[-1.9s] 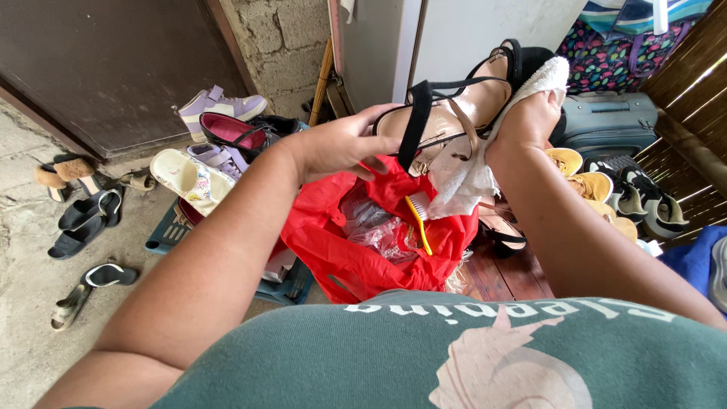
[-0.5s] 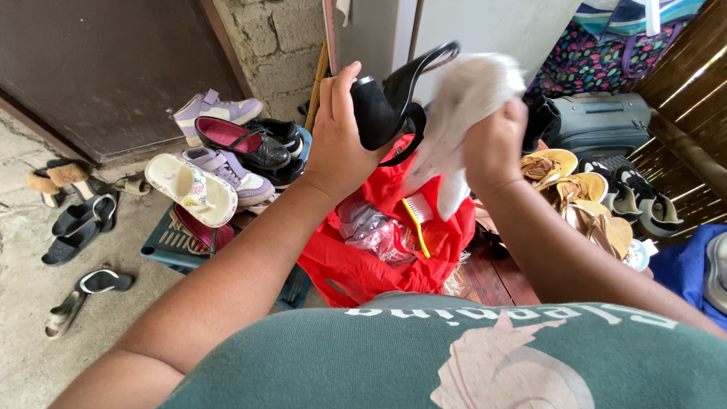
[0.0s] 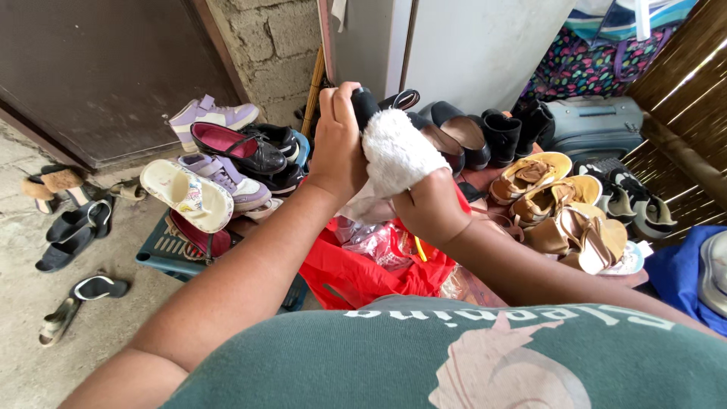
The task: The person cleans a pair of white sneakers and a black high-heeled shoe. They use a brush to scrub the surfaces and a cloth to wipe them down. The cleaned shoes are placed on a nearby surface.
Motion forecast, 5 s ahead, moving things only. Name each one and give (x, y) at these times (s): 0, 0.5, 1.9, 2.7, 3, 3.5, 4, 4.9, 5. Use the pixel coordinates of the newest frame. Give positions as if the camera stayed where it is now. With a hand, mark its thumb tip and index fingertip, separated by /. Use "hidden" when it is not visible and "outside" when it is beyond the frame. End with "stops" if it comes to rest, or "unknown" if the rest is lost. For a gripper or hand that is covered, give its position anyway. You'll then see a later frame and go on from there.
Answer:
black high-heeled sandal: (377, 106) (373, 88) (449, 58) (457, 69) (429, 90) (401, 104) (406, 110) (398, 116) (391, 104)
white cloth: (392, 159) (406, 171) (432, 158) (424, 177) (430, 183) (452, 143) (411, 173) (421, 187) (432, 189)
left hand: (380, 131)/(352, 83) (391, 119)/(346, 71) (427, 144)/(389, 106) (424, 140)/(398, 126) (402, 122)/(399, 134) (373, 106)/(377, 130) (385, 110)/(384, 120) (362, 104)/(373, 119) (342, 93)/(372, 114)
right hand: (393, 184)/(380, 164) (396, 137)/(388, 127) (443, 99)/(431, 107) (445, 113)/(446, 130) (430, 116)/(436, 145) (520, 95)/(470, 96) (422, 144)/(411, 132) (437, 161)/(427, 159) (453, 156)/(443, 156)

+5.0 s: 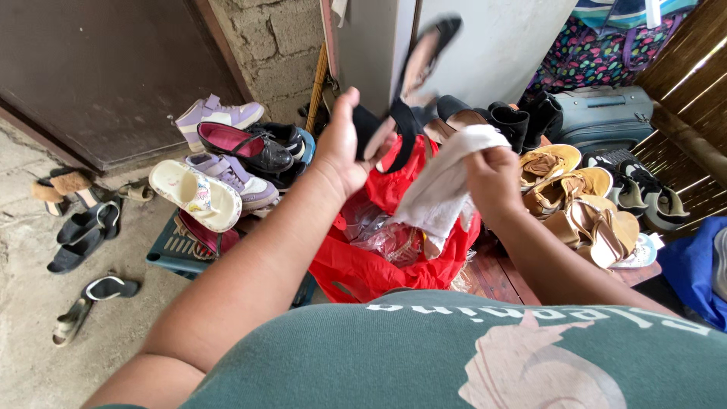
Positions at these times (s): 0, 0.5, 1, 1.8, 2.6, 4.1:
black high-heeled sandal: (400, 100) (421, 81) (375, 86) (418, 89) (530, 172) (530, 172)
white cloth: (443, 184) (412, 172) (435, 183) (422, 195) (489, 242) (530, 246)
red fabric bag: (392, 250) (392, 250) (392, 250) (392, 250) (387, 213) (407, 207)
left hand: (352, 89)/(382, 110) (357, 86)/(387, 100) (323, 93)/(361, 94) (397, 130)/(422, 132) (387, 191)/(380, 183) (421, 171)/(419, 179)
right hand: (464, 150)/(453, 151) (415, 143)/(408, 153) (446, 145)/(429, 147) (444, 132)/(420, 139) (534, 186)/(540, 192) (562, 202)/(560, 213)

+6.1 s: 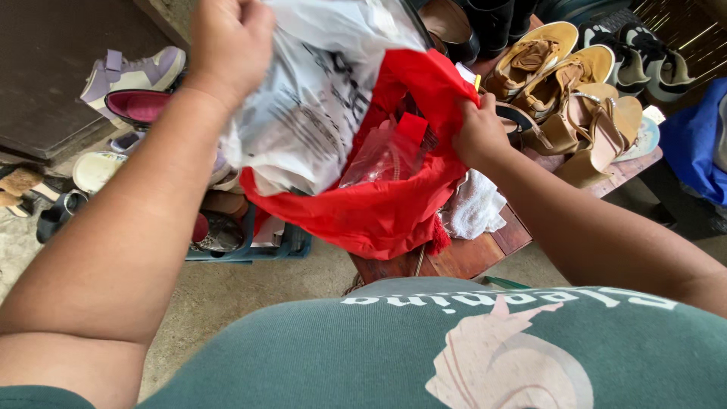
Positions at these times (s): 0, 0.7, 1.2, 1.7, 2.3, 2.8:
yellow scrub brush: (469, 80) (480, 92) hidden hidden (457, 202) (457, 202)
red fabric bag: (375, 182) (375, 172) (378, 211) (371, 212) stops
white printed plastic bag: (312, 97) (348, 125) (370, 143) (361, 171) (351, 177) (322, 174)
right hand: (458, 137)/(460, 100) (472, 162)/(464, 139) (440, 208)/(431, 189) (430, 140)/(433, 133) (391, 143)/(406, 145) (342, 170)/(332, 150)

